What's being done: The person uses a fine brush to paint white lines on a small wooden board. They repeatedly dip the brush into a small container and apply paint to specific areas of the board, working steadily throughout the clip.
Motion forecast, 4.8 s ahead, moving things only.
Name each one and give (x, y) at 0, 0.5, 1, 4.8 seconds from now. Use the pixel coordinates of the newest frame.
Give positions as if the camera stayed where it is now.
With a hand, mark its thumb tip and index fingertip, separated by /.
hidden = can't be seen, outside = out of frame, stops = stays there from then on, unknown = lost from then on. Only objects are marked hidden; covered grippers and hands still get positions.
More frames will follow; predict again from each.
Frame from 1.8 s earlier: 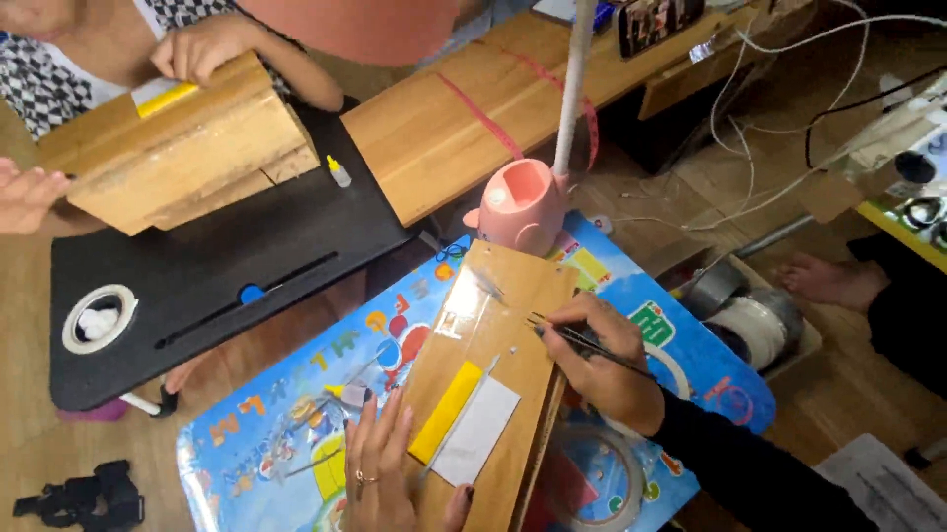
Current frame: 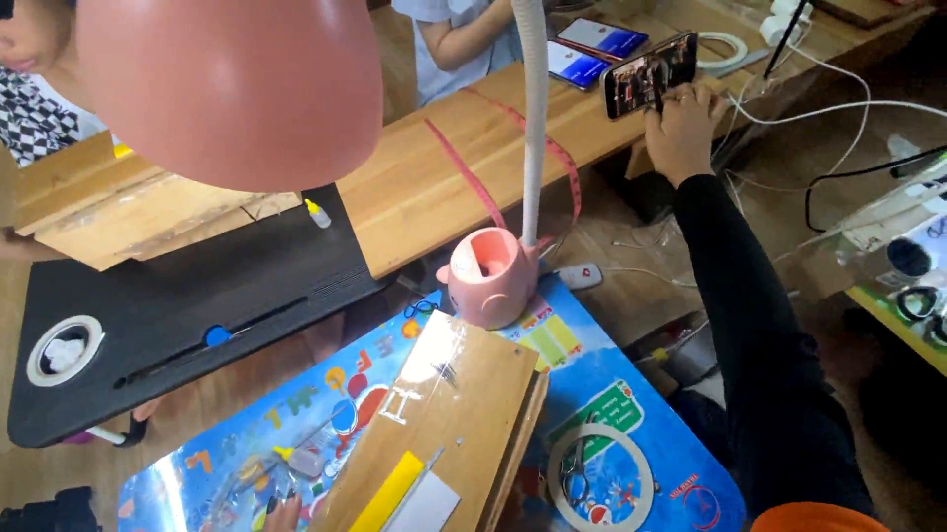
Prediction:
black tweezers: (657, 95) (639, 88) (654, 119) outside
right hand: (653, 107)/(660, 116) (637, 96)/(640, 106) (651, 125)/(661, 132) outside

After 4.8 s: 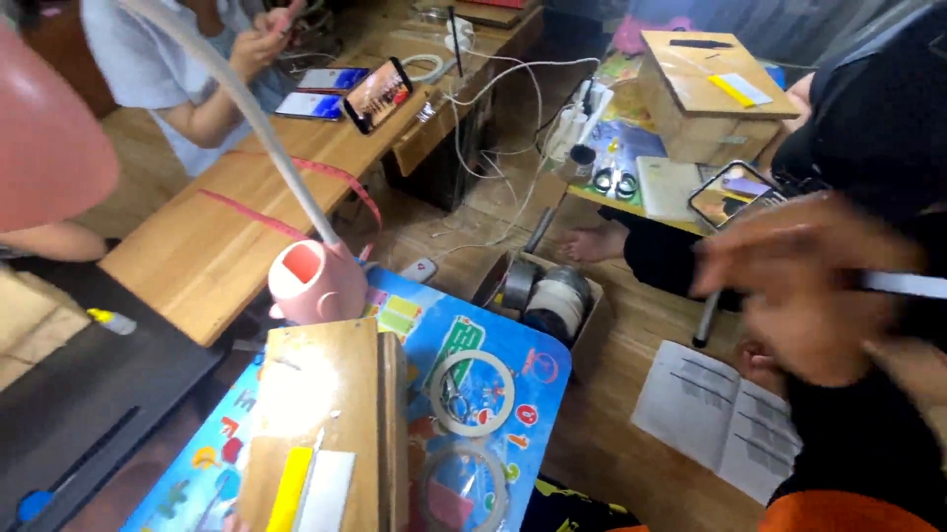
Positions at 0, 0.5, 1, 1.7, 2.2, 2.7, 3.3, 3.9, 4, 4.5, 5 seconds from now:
black tweezers: (873, 281) (656, 467) hidden hidden (351, 336) (374, 338) (394, 355) (384, 360) (386, 367) (397, 358) (331, 364)
right hand: (735, 270)/(704, 247) (611, 438)/(574, 400) (586, 421)/(526, 389) (466, 460)/(386, 446) (309, 349)/(304, 341) (332, 344)/(341, 335) (348, 368)/(351, 355) (341, 374)/(346, 369) (340, 376)/(345, 371) (352, 365)/(358, 367) (290, 400)/(294, 399)

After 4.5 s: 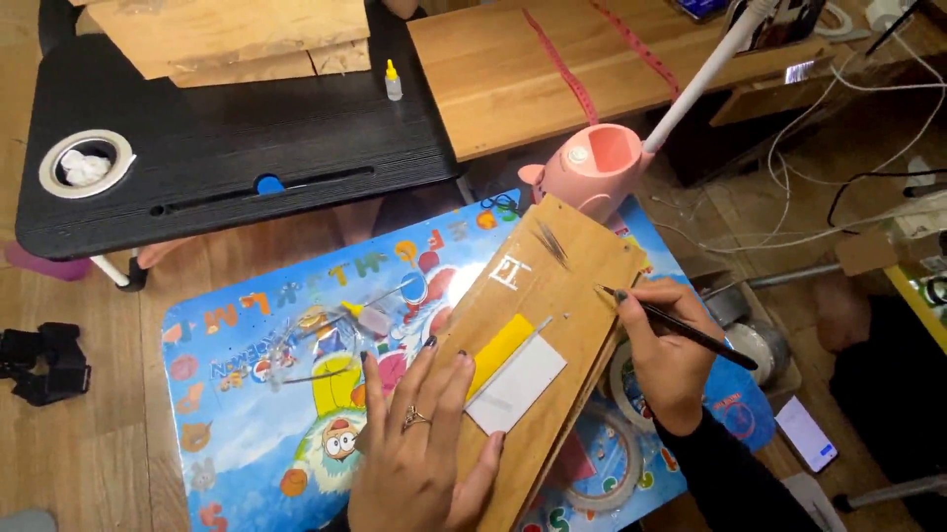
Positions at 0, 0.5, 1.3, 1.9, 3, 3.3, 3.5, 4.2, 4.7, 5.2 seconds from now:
black tweezers: (681, 327) (619, 283) (628, 286) (580, 351) (577, 331) (579, 334) (579, 332) (580, 331) (581, 331) (594, 331)
left hand: (499, 434)/(470, 366) (500, 434)/(470, 368) (503, 422)/(467, 381) (502, 398)/(461, 393) (502, 397)/(470, 384) (505, 399)/(468, 383) (505, 402)/(470, 386) (508, 408)/(484, 377) (509, 409)/(489, 375) (509, 406)/(485, 367)
right hand: (625, 295)/(628, 301) (553, 282)/(557, 284) (557, 284)/(567, 289) (524, 377)/(533, 371) (521, 364)/(523, 354) (531, 367)/(530, 354) (525, 364)/(528, 355) (517, 357)/(529, 354) (518, 358)/(530, 355) (529, 369)/(541, 365)

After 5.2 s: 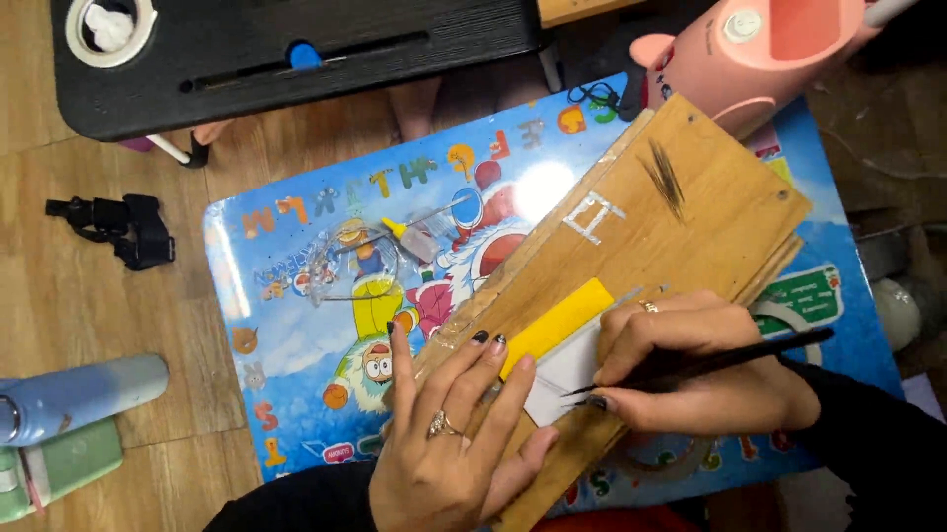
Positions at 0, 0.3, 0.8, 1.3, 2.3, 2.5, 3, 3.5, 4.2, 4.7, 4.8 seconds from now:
black tweezers: (703, 364) (682, 384) (656, 398) (652, 395) (648, 394) (646, 395) (646, 393) (651, 396) (662, 400) (673, 356) (671, 346)
left hand: (556, 424)/(531, 371) (552, 431)/(515, 368) (547, 438)/(505, 394) stops
right hand: (592, 398)/(610, 390) (574, 395)/(581, 378) (552, 396)/(556, 379) (551, 397)/(555, 380) (550, 398)/(554, 376) (548, 398)/(551, 377) (549, 396)/(552, 375) (555, 395)/(556, 379) (560, 395)/(568, 388) (570, 369)/(578, 372) (570, 361)/(581, 370)

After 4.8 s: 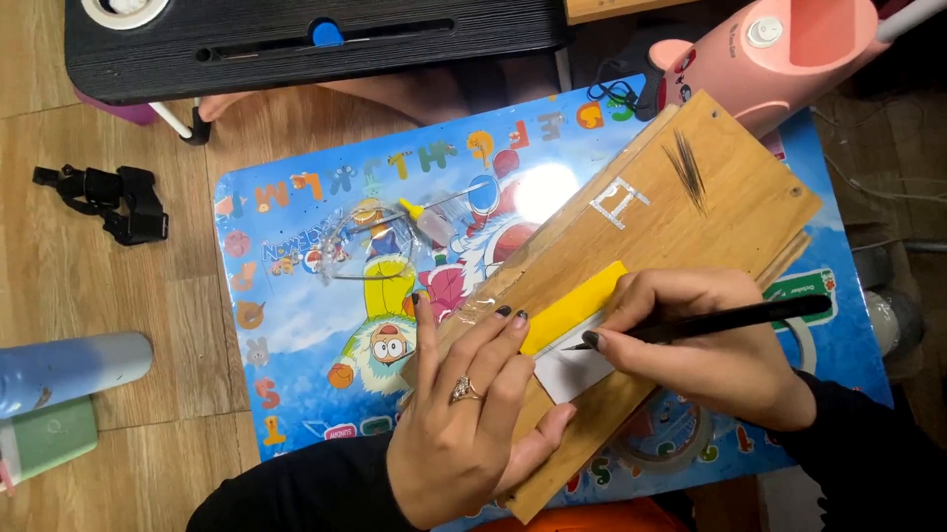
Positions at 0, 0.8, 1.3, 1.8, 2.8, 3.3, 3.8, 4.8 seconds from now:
left hand: (573, 401)/(532, 365) (578, 396)/(535, 360) (580, 396)/(539, 362) (576, 394)/(541, 357) (572, 393)/(539, 361) (573, 393)/(539, 355) (574, 396)/(548, 354) (577, 399)/(557, 339)

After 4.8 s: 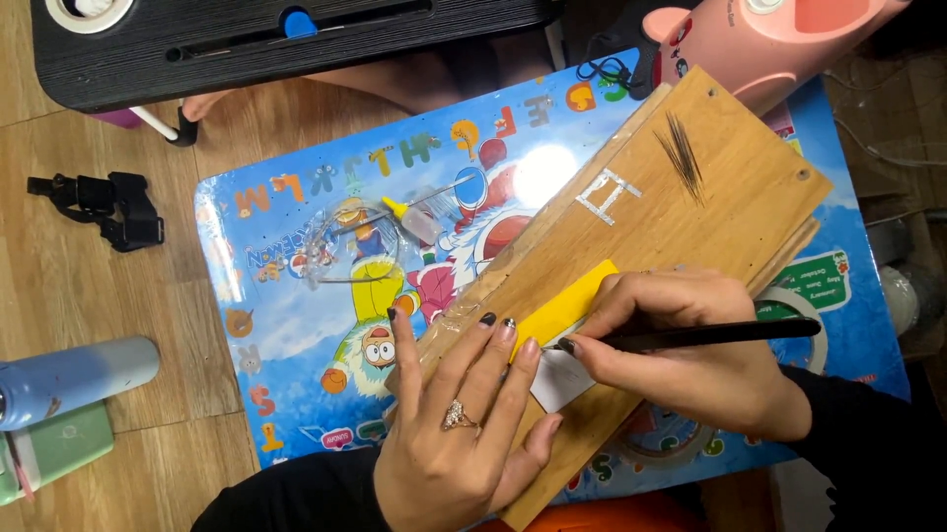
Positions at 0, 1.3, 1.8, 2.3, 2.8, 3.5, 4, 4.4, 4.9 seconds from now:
black tweezers: (687, 335) (706, 420) (781, 433) (891, 452) (929, 320) (912, 312) (907, 338) (891, 298) (872, 175)
left hand: (559, 414)/(537, 351) (553, 436)/(543, 370) (548, 415)/(534, 361) (528, 384)/(508, 324) (532, 383)/(512, 328) (535, 395)/(516, 345) (543, 417)/(522, 363) (542, 432)/(524, 372) (540, 421)/(522, 364)
right hand: (575, 347)/(584, 347) (584, 429)/(598, 417) outside (727, 441)/(713, 434) (869, 272)/(777, 289) (792, 251)/(823, 235) (786, 270)/(817, 251) (802, 240)/(819, 224) (758, 151)/(763, 146)

